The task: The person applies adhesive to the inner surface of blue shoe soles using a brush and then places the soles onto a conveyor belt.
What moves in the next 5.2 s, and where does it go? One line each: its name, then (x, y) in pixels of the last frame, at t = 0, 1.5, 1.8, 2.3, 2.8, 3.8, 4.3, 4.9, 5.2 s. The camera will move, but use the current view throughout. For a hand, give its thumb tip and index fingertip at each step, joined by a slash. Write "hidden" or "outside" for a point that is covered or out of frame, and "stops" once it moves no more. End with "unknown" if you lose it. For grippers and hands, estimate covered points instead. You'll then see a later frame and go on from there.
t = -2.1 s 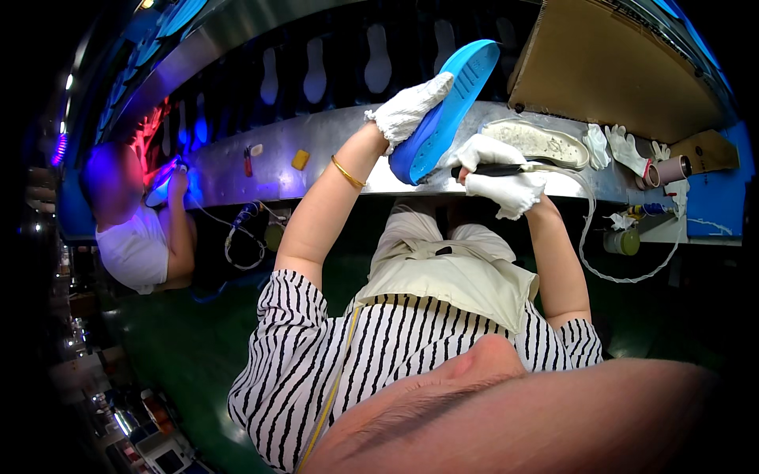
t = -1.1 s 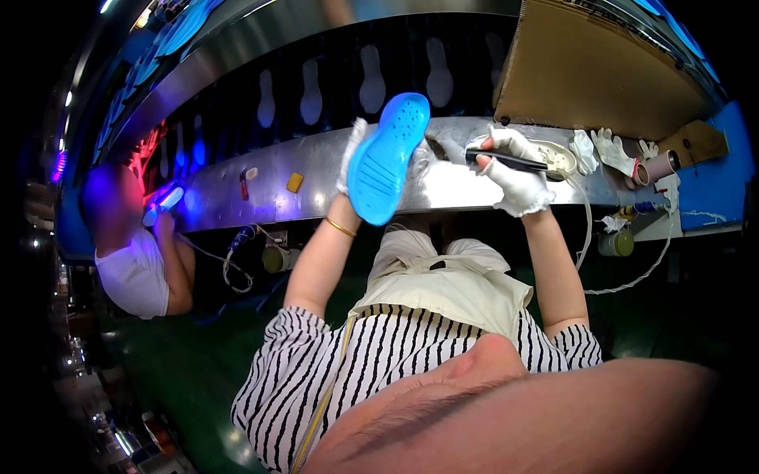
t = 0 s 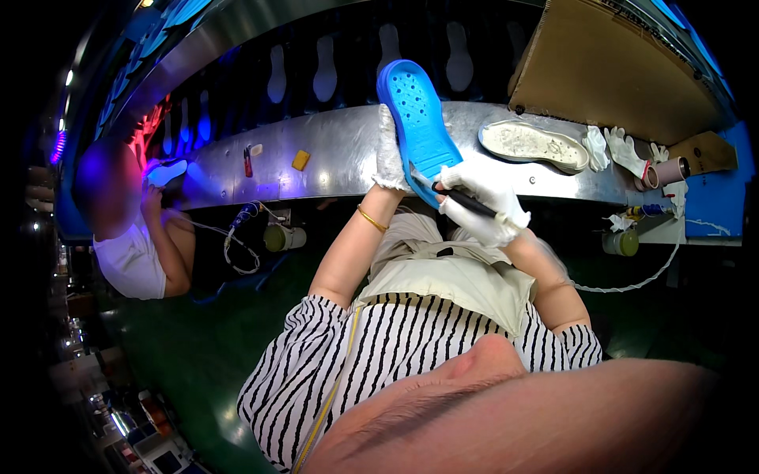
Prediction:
blue shoe sole: (420, 130) (425, 87) (437, 91) (467, 126) (465, 134) (443, 117) (433, 118) outside outside
black glue brush with hose: (457, 197) (475, 178) (481, 181) (474, 166) (506, 158) (500, 105) (501, 110) (540, 129) (538, 131)
left hand: (376, 106)/(433, 103) (371, 89)/(432, 81) (380, 84)/(431, 85) (435, 91)/(459, 113) (446, 92)/(469, 124) (389, 106)/(452, 104) (393, 100)/(440, 102) outside outside
right hand: (449, 199)/(448, 184) (464, 185)/(465, 178) (468, 188)/(469, 180) (460, 180)/(455, 174) (494, 171)/(487, 164) (487, 108)/(489, 101) (491, 113)/(490, 104) (534, 143)/(544, 137) (532, 145)/(540, 138)

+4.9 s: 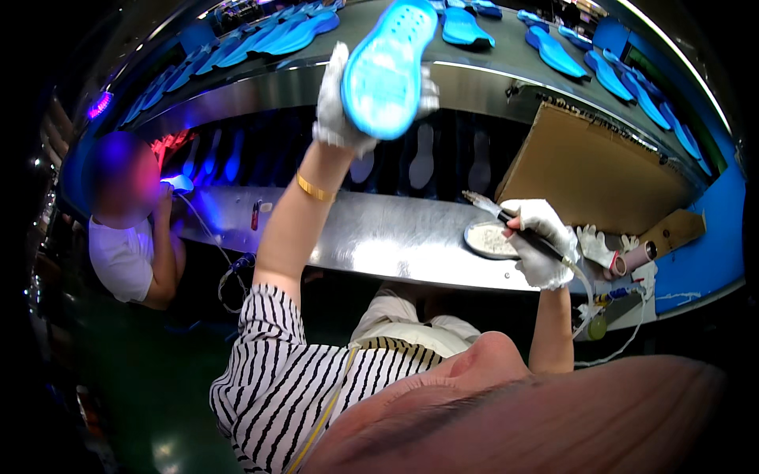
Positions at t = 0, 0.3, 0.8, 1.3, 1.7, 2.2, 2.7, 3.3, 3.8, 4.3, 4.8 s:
blue shoe sole: (388, 69) (351, 21) stops
blue shoe sole: (296, 34) (296, 34) (296, 34) (254, 43) (244, 49) (135, 165) (301, 346) (323, 338) (327, 335) (324, 328) (315, 337)
black glue brush with hose: (512, 222) (511, 224) (511, 223) (512, 220) (491, 222) (491, 227) (492, 230) (499, 233) (498, 240) (495, 229) (483, 219)
left hand: (341, 47)/(416, 52) (348, 13)/(377, 12) (301, 56)/(290, 34) (268, 57)/(246, 55) (263, 70)/(258, 63) (207, 59)/(212, 55) (308, 179)/(314, 225) (298, 260)/(353, 247) (300, 261)/(348, 247) (296, 264)/(343, 251) (290, 266)/(336, 250)
right hand: (506, 234)/(514, 227) (505, 235)/(512, 229) (502, 229)/(509, 221) (505, 228)/(510, 220) (481, 224)/(486, 217) (494, 232)/(499, 225) (494, 234)/(498, 221) (506, 238)/(509, 226) (506, 248)/(509, 236) (502, 235)/(501, 224) (492, 227)/(494, 214)

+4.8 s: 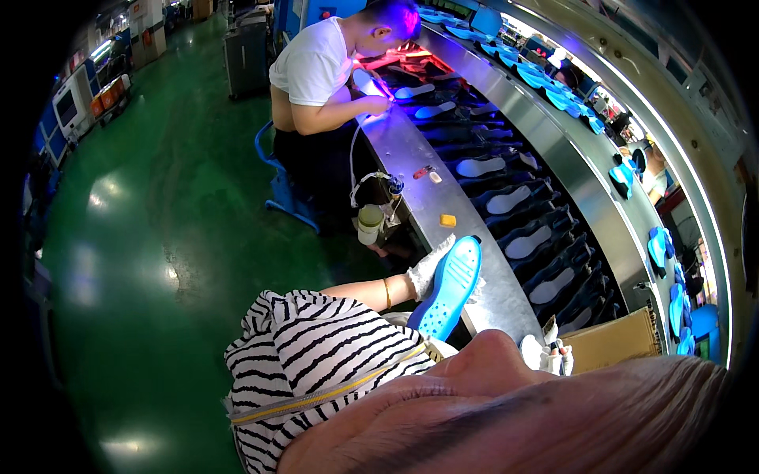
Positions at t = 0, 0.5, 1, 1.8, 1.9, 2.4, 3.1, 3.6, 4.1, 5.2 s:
blue shoe sole: (448, 289) (474, 289) (507, 324) (501, 315) (502, 316) (509, 319) (540, 263) (560, 293) (543, 304) (518, 332)
black glue brush with hose: (554, 344) (544, 341) (548, 328) (513, 343) (517, 344) (509, 354) (532, 336) (541, 347) (540, 338) (554, 345)
left hand: (449, 236)/(480, 263) (479, 234)/(508, 264) (510, 277)/(529, 302) (511, 263)/(525, 301) (515, 264)/(529, 305) (511, 291)/(515, 321) (517, 235)/(559, 272) (566, 268)/(565, 294) (572, 295)/(553, 305) (532, 305)/(541, 329)
right hand: (554, 353)/(561, 348) (545, 343)/(553, 339) (539, 319)/(549, 318) (503, 338)/(515, 334) (507, 341)/(517, 337) (502, 349)/(506, 347) (525, 331)/(531, 329) (531, 345)/(533, 341) (532, 338)/(536, 335) (549, 340)/(556, 339)

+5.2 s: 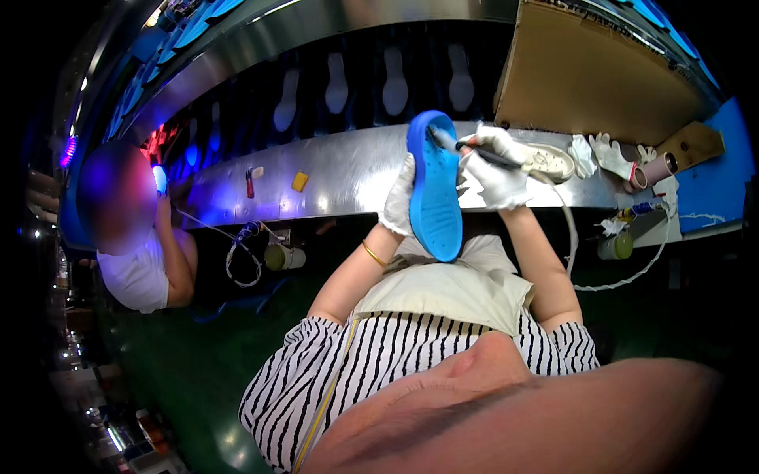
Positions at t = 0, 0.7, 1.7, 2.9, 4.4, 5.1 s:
blue shoe sole: (434, 186) (411, 160) (396, 120) (439, 117) (421, 128) (425, 133)
black glue brush with hose: (477, 150) (449, 198) (453, 194) (451, 189) (446, 198) (464, 159)
left hand: (409, 154)/(452, 148) (368, 137)/(419, 129) (349, 139)/(411, 112) (395, 96)/(436, 109) (384, 130)/(434, 120) (386, 133)/(429, 125)
right hand: (465, 155)/(471, 144) (440, 202)/(438, 189) (443, 199)/(444, 191) (446, 201)/(443, 192) (437, 195)/(438, 187) (452, 161)/(454, 151)

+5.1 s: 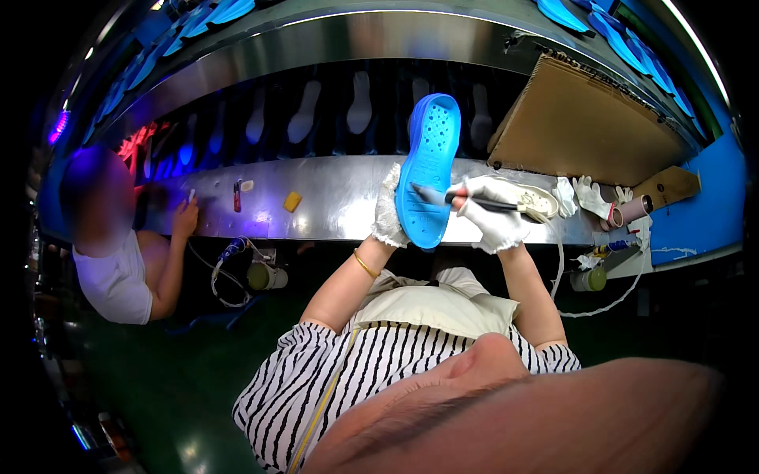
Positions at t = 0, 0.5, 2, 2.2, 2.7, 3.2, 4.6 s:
blue shoe sole: (428, 171) (421, 134) (420, 64) (415, 58) (410, 48) (424, 73) outside
black glue brush with hose: (467, 200) (459, 179) (471, 155) (473, 149) (488, 149) (463, 195) (537, 124)
left hand: (391, 166)/(433, 163) (390, 151)/(425, 155) (399, 100)/(426, 95) (394, 94)/(432, 97) (384, 87)/(443, 99) (402, 99)/(457, 116) (398, 35)/(465, 61)
right hand: (456, 201)/(458, 192) (444, 185)/(449, 176) (456, 151)/(461, 142) (464, 145)/(468, 137) (475, 145)/(480, 137) (452, 196)/(450, 180) (535, 135)/(542, 119)

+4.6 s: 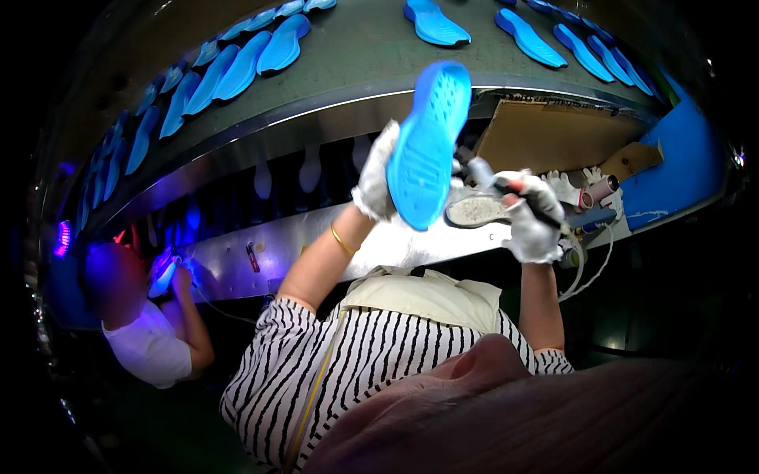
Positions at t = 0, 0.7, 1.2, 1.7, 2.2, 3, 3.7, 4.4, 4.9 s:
blue shoe sole: (428, 146) (380, 35) stops
blue shoe sole: (243, 65) (243, 62) (249, 87) (374, 214) (419, 202) (412, 216) (344, 168) (337, 159) (413, 167)
black glue brush with hose: (508, 191) (493, 174) (481, 178) (462, 186) (439, 179) (456, 215) (425, 207) (432, 197) (445, 216)
left hand: (386, 118)/(444, 129) (272, 81)/(270, 62) (183, 95)/(200, 75) (324, 157)/(387, 154) (369, 168)/(411, 158) (373, 185)/(424, 192) (306, 178)/(382, 143) (329, 167)/(397, 130) (422, 137)/(431, 151)
right hand: (507, 199)/(512, 187) (492, 176)/(494, 164) (478, 183)/(482, 170) (454, 188)/(458, 175) (427, 181)/(432, 167) (442, 221)/(445, 213) (412, 215)/(417, 209) (428, 205)/(431, 196) (436, 226)/(433, 217)

